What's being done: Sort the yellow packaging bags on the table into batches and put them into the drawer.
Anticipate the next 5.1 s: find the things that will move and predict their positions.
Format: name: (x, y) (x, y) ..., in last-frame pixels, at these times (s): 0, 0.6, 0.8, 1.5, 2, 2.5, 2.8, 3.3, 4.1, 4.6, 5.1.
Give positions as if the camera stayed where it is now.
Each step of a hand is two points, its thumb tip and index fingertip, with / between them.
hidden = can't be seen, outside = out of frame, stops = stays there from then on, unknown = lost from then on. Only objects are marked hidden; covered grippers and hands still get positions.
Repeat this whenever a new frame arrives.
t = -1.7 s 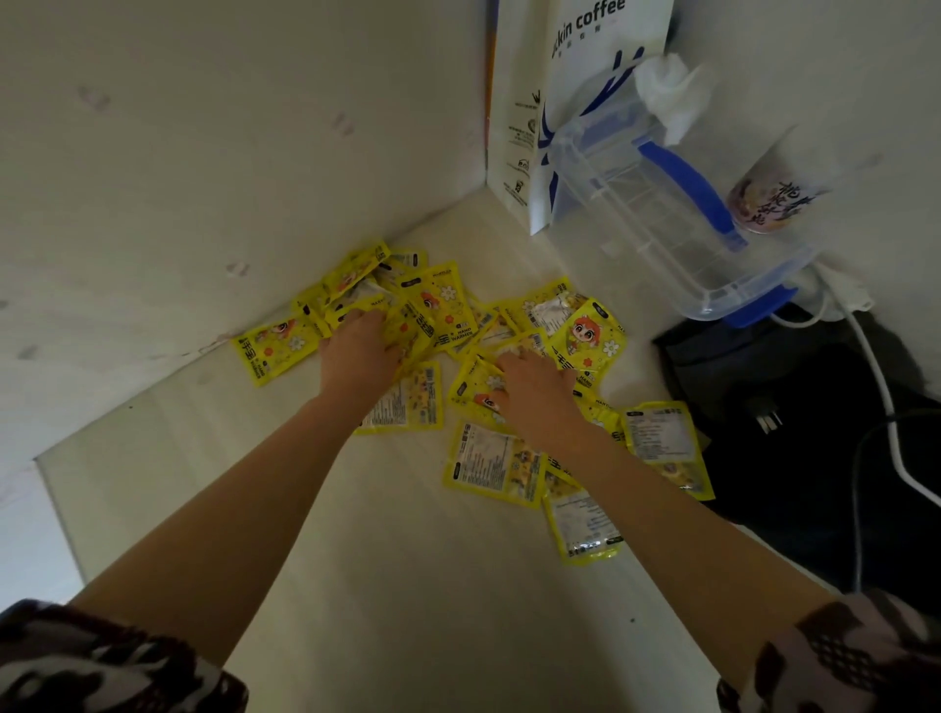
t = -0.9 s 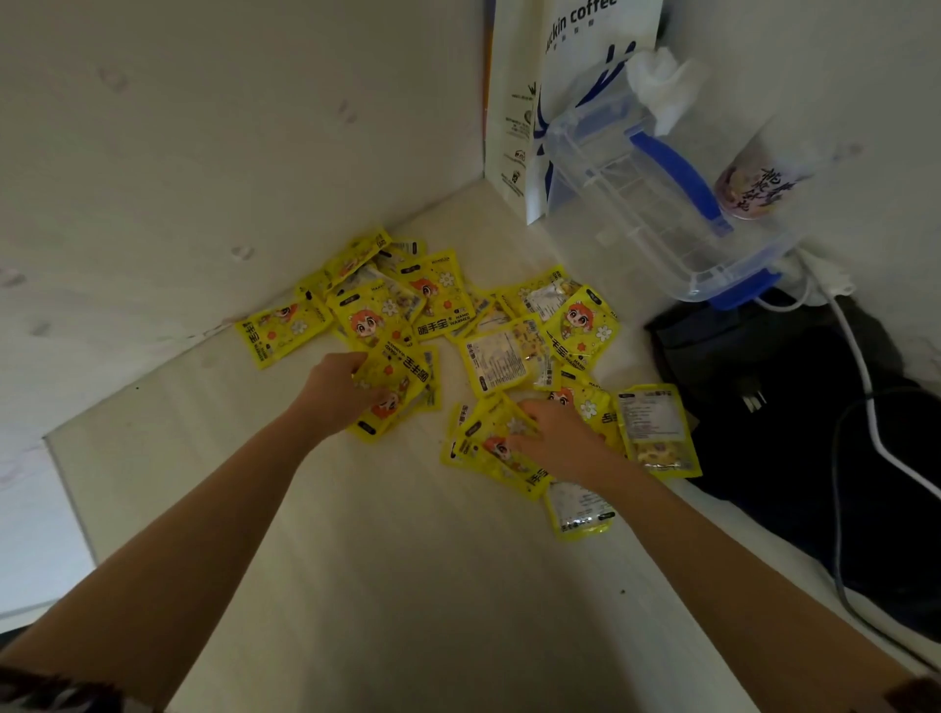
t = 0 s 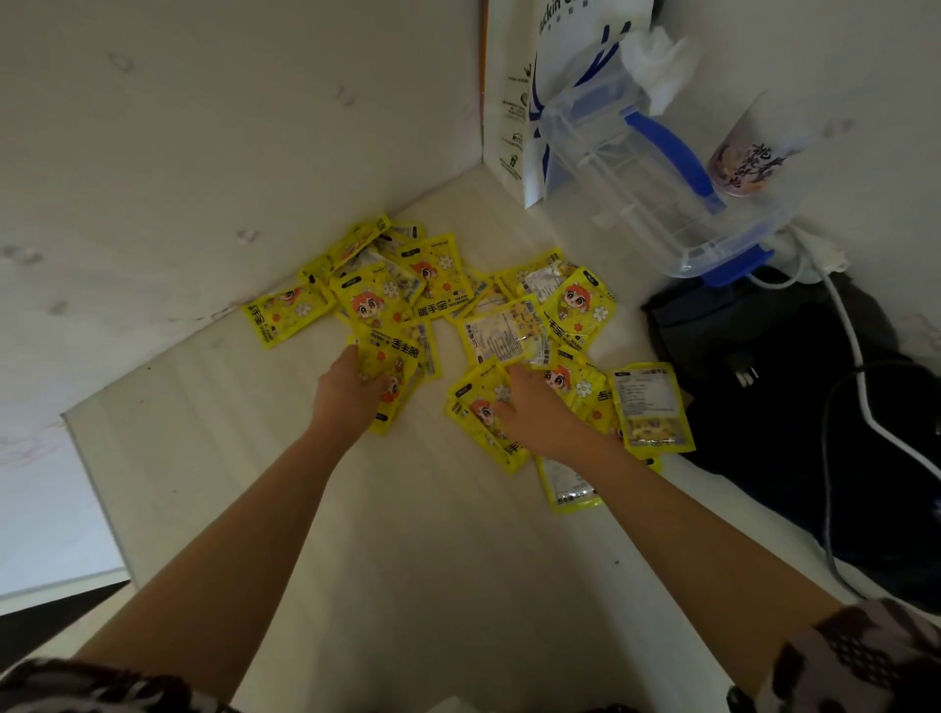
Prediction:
bunch of yellow packets: (382, 376) (426, 512) (444, 564) outside outside outside outside outside outside outside outside
bunch of yellow packets: (493, 413) (553, 501) (555, 563) outside outside outside outside outside outside outside outside
left hand: (388, 374)/(370, 367) (441, 507)/(429, 499) (457, 561)/(452, 553) outside outside outside outside outside outside outside outside
right hand: (494, 399)/(503, 382) (569, 496)/(581, 472) (572, 564)/(586, 538) outside outside outside outside outside outside outside outside

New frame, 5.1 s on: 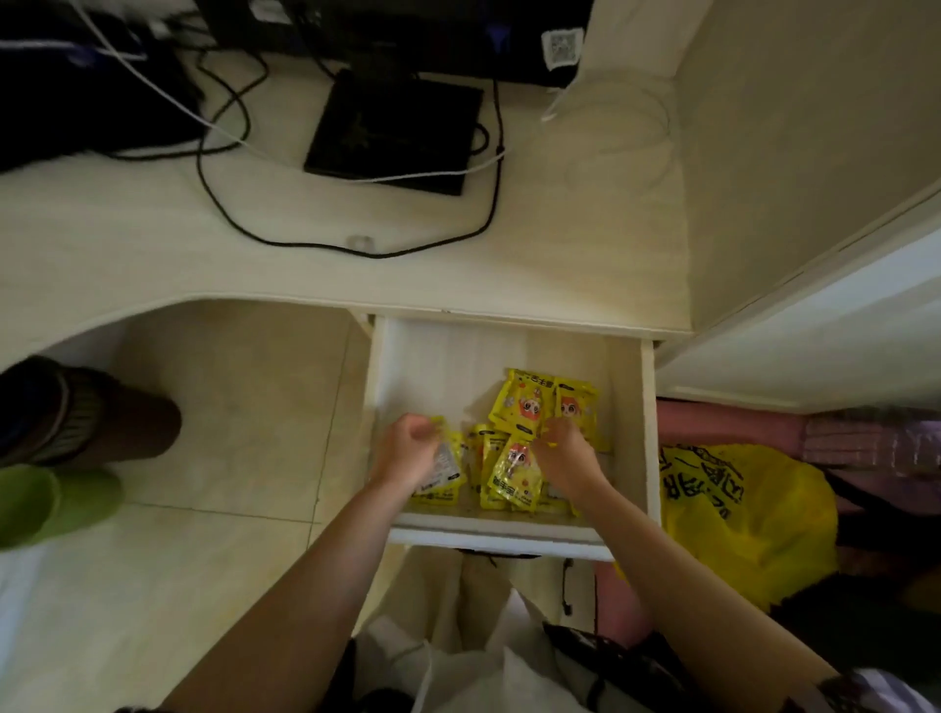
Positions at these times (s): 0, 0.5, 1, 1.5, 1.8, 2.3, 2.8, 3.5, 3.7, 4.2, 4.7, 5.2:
left hand: (436, 435)/(433, 425) (279, 505)/(285, 484) (26, 584)/(25, 561) outside outside outside outside outside outside outside outside outside
right hand: (536, 440)/(547, 417) (373, 452)/(373, 433) (145, 479)/(159, 458) outside outside outside outside outside outside outside outside outside

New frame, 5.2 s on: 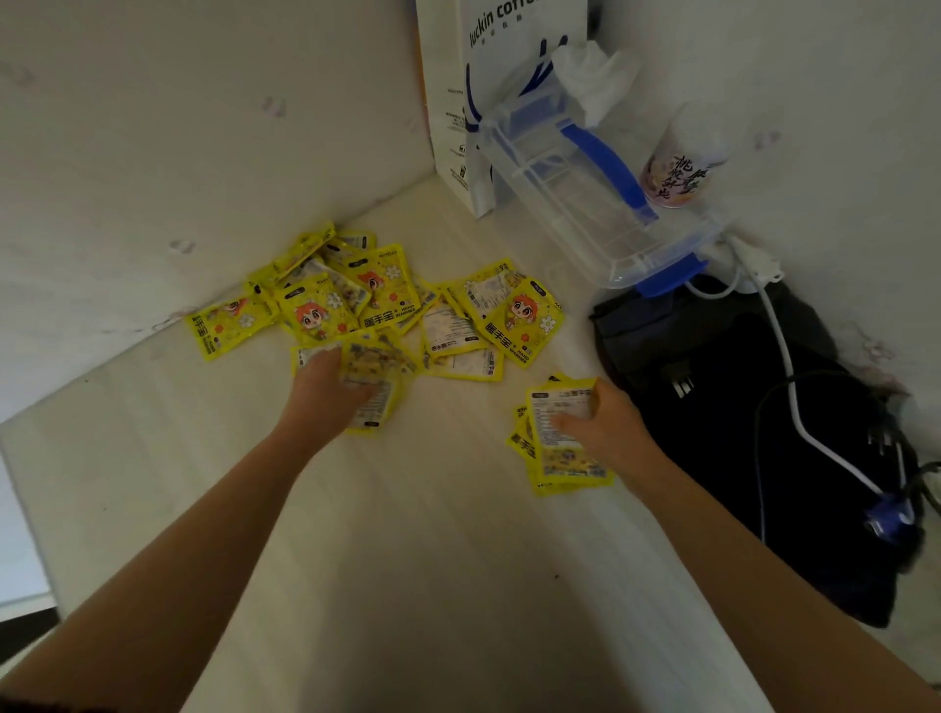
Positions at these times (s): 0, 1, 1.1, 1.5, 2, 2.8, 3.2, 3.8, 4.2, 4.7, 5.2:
bunch of yellow packets: (368, 381) (359, 415) (365, 427) (390, 468) (417, 522) (391, 623) outside outside outside outside outside
bunch of yellow packets: (565, 434) (556, 442) (556, 447) (550, 448) (580, 494) (538, 707) outside outside outside outside outside
left hand: (374, 386)/(358, 361) (356, 418)/(328, 406) (361, 430)/(335, 418) (386, 471)/(360, 461) (416, 520)/(399, 507) (381, 627)/(383, 604) outside outside outside outside outside
right hand: (552, 418)/(566, 402) (542, 431)/(571, 401) (538, 439)/(566, 410) (539, 447)/(558, 412) (567, 483)/(581, 456) (541, 696)/(575, 695) outside outside outside outside outside

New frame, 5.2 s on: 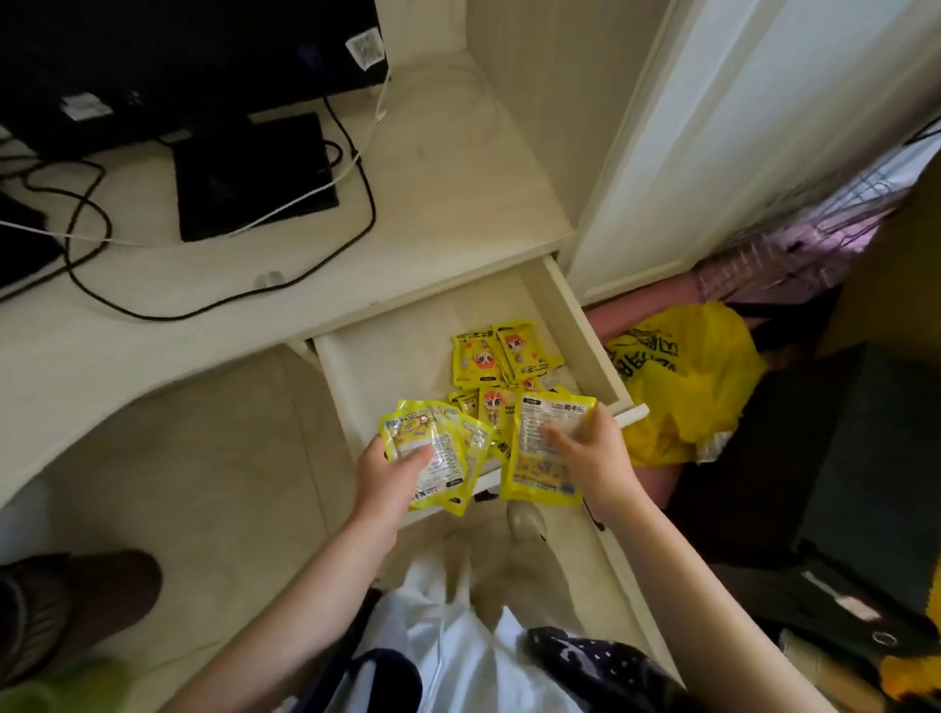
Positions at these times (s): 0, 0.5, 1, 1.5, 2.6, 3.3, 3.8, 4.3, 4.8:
bunch of yellow packets: (434, 453) (429, 419) (390, 386) (397, 382) (399, 393) (399, 393) hidden hidden hidden
bunch of yellow packets: (547, 445) (533, 383) (449, 362) (468, 357) (470, 361) (470, 361) hidden hidden hidden
left hand: (432, 443)/(416, 437) (437, 401)/(419, 414) (389, 377)/(380, 373) (389, 380)/(381, 385) (357, 627)/(344, 610) outside outside outside outside
right hand: (540, 425)/(561, 417) (523, 364)/(539, 352) (440, 348)/(447, 344) (482, 347)/(491, 339) (419, 508)/(400, 492) outside/(99, 692) outside outside outside

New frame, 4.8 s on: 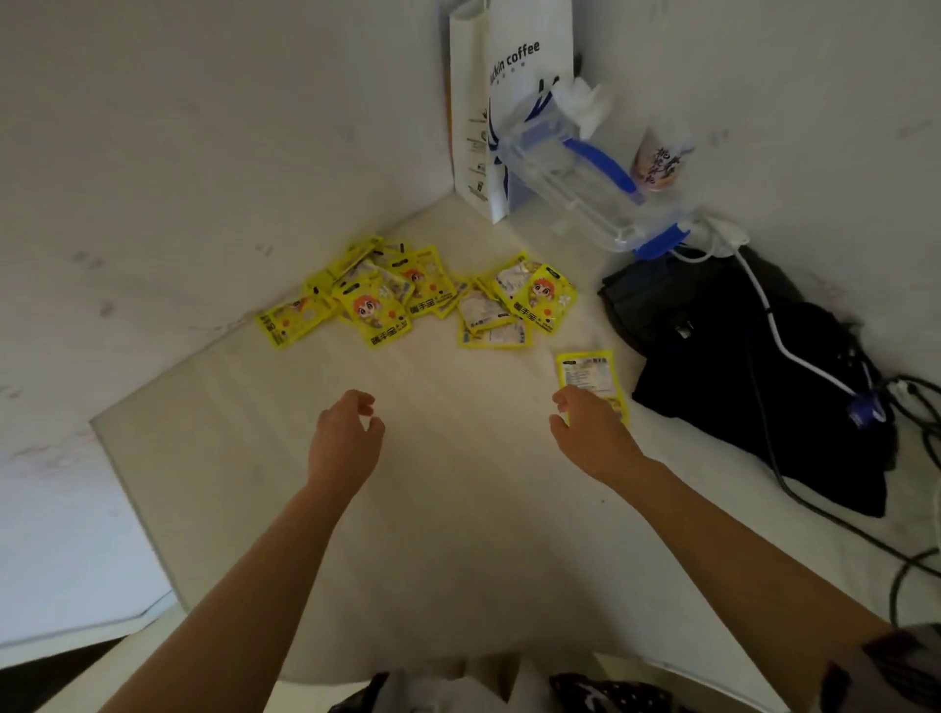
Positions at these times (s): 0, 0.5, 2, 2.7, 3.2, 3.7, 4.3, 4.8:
bunch of yellow packets: (373, 309) (373, 305) (358, 259) (390, 315) (379, 336) (364, 344) (380, 329) (390, 374)
bunch of yellow packets: (591, 382) (585, 384) (551, 317) (555, 324) (555, 332) (530, 292) (523, 293) (549, 329)
left hand: (376, 419)/(371, 402) (374, 301)/(341, 308) (377, 260)/(359, 248) (400, 331)/(381, 307) (387, 341)/(364, 320) (378, 329)/(340, 306) (391, 315)/(375, 310) (394, 356)/(379, 357)
right hand: (551, 415)/(555, 398) (577, 382)/(586, 355) (541, 310)/(585, 302) (542, 317)/(578, 313) (537, 320)/(557, 320) (536, 288)/(530, 266) (531, 281)/(528, 268) (543, 322)/(557, 305)

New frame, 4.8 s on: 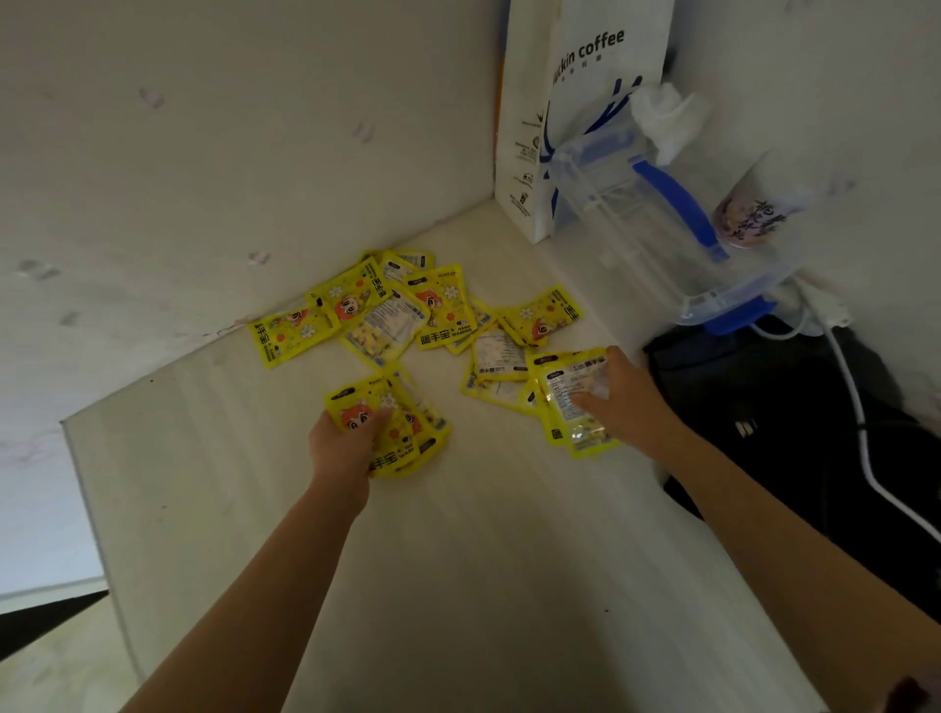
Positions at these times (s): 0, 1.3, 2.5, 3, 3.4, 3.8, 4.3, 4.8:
bunch of yellow packets: (385, 423) outside outside outside outside outside outside outside
bunch of yellow packets: (578, 397) outside outside outside outside outside outside outside
left hand: (391, 408)/(375, 403) outside/(336, 695) outside outside outside outside outside outside
right hand: (572, 393)/(593, 372) outside outside outside outside outside outside outside

